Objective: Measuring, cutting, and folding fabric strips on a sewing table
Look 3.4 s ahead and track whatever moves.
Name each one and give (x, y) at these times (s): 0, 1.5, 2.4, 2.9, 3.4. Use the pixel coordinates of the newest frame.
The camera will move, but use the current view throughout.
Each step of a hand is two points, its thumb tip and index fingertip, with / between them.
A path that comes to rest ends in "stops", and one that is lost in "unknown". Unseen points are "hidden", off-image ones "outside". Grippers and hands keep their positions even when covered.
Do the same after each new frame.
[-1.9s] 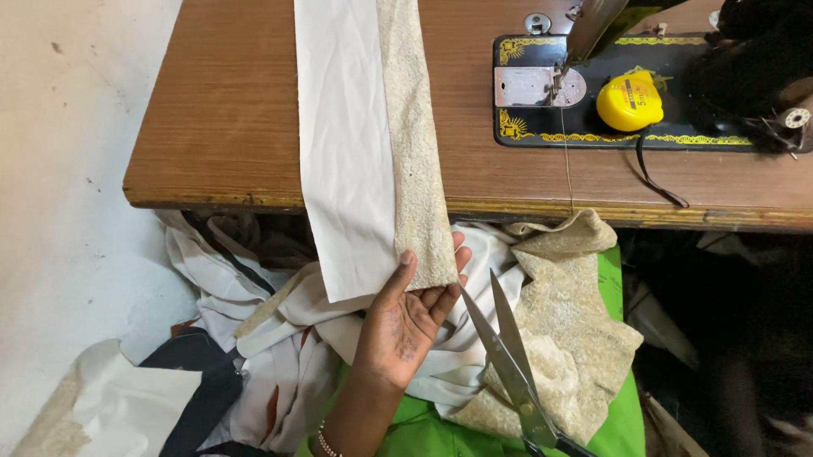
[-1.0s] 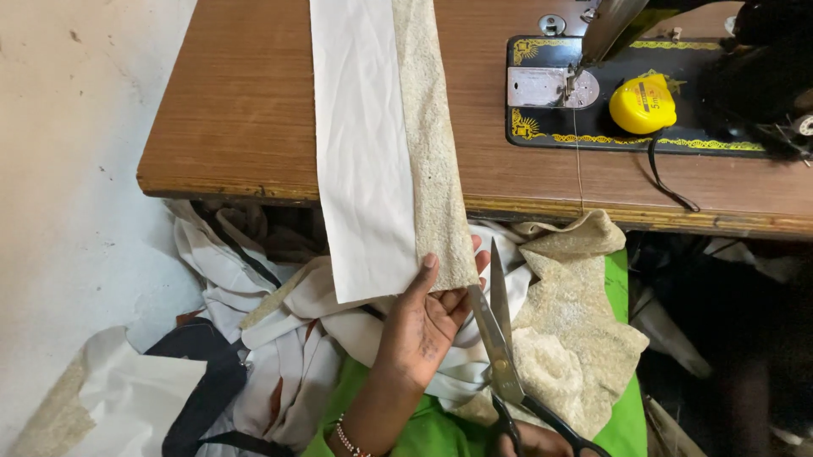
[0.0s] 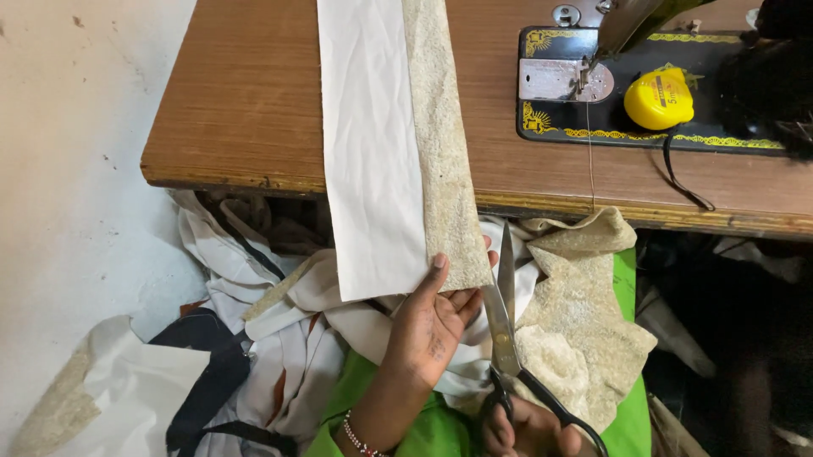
black-handled tailor scissors: (504, 350) (496, 266) (490, 232) (483, 229) (481, 235)
wide beige fabric strip with white backing: (371, 142) (379, 148) (380, 158) (378, 167) (372, 149)
narrow beige fabric offcut: (442, 142) (450, 154) (452, 166) (449, 175) (454, 202)
left hand: (440, 258)/(467, 237) (448, 288)/(472, 280) (441, 313)/(449, 291) (432, 345)/(416, 337) (484, 100)/(480, 66)
right hand: (574, 435)/(509, 439) (534, 302)/(504, 345) (541, 261)/(491, 306) (511, 266)/(492, 303) (509, 276)/(489, 308)

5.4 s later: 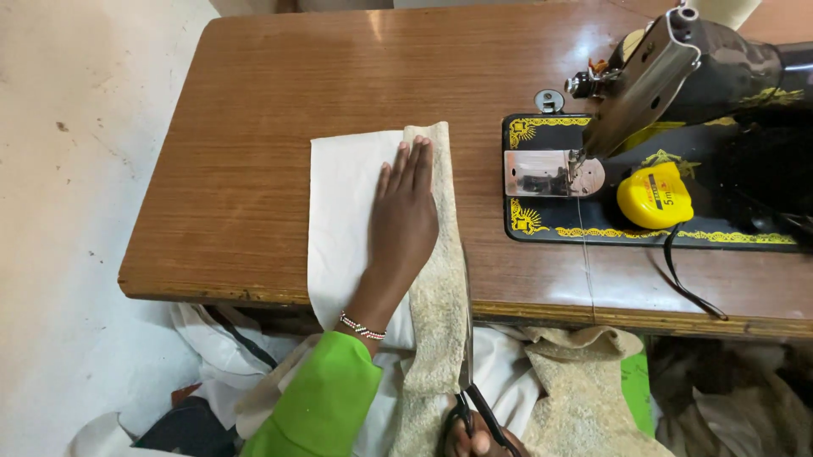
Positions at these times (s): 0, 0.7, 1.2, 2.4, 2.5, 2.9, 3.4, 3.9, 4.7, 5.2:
black-handled tailor scissors: (466, 371) (464, 333) (460, 266) (733, 215) stops
wide beige fabric strip with white backing: (346, 273) (343, 291) (340, 293) (396, 295) (396, 295) (384, 297) (448, 272) (385, 185) (444, 225) (394, 237)
narrow beige fabric offcut: (440, 294) (436, 314) (430, 319) (212, 330) (171, 382) (209, 374) stops
left hand: (424, 192)/(428, 144) (426, 225)/(430, 174) (438, 233)/(428, 181) (94, 359)/(67, 345) (122, 361)/(20, 382) (388, 334)/(379, 322) (374, 217)/(367, 192) (324, 149)/(279, 111) (306, 153)/(296, 115) (219, 164)/(221, 154)
right hand: (480, 440)/(466, 451) (490, 397)/(448, 410) (505, 306)/(458, 341) (742, 285)/(738, 266) (616, 322)/(579, 315) (431, 351)/(431, 349) (519, 167)/(521, 153) (475, 279)/(511, 256) (598, 287)/(654, 227) (591, 295)/(594, 218)

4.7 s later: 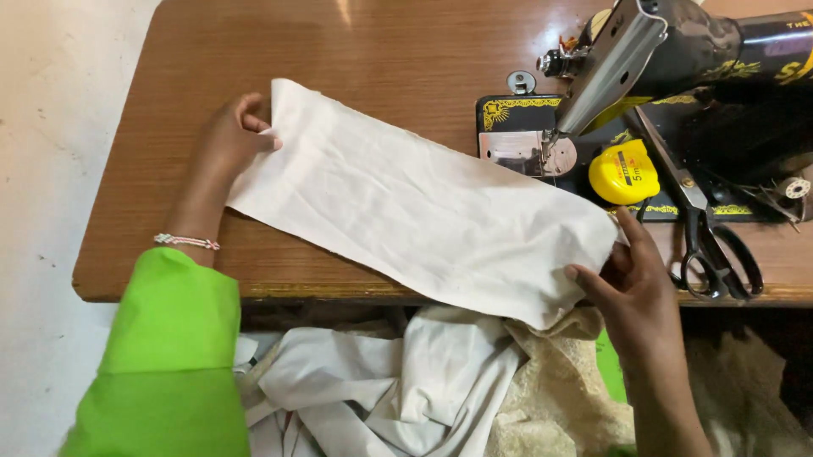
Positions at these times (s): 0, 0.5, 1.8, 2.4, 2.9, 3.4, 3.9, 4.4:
wide beige fabric strip with white backing: (419, 213) (369, 227) (366, 223) (353, 229) (359, 223) (362, 222) (362, 221) (375, 234)
left hand: (274, 143)/(261, 102) (179, 156)/(180, 145) (528, 266)/(510, 263) (508, 303)/(510, 290) (534, 345)/(519, 314) (534, 315)/(514, 296) (534, 322)/(520, 298) (568, 322)/(558, 311)
right hand: (571, 268)/(622, 208) (565, 276)/(565, 200) (538, 333)/(532, 320) (532, 347)/(534, 334) (540, 359)/(540, 347) (540, 355)/(548, 335) (542, 357)/(544, 347) (541, 367)/(548, 308)

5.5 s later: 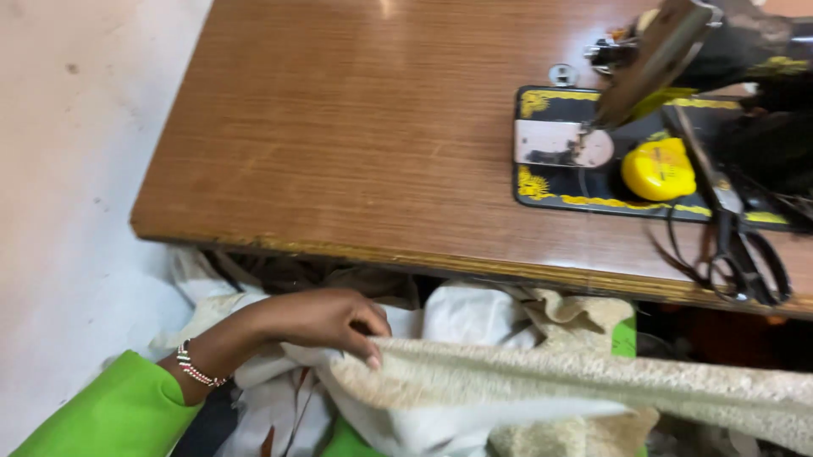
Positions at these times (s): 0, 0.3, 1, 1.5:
wide beige fabric strip with white backing: (572, 381) (532, 353) (471, 338) (421, 224)
left hand: (381, 366)/(383, 355) (347, 343)/(340, 323) (220, 295)/(234, 286) (332, 56)/(328, 68)

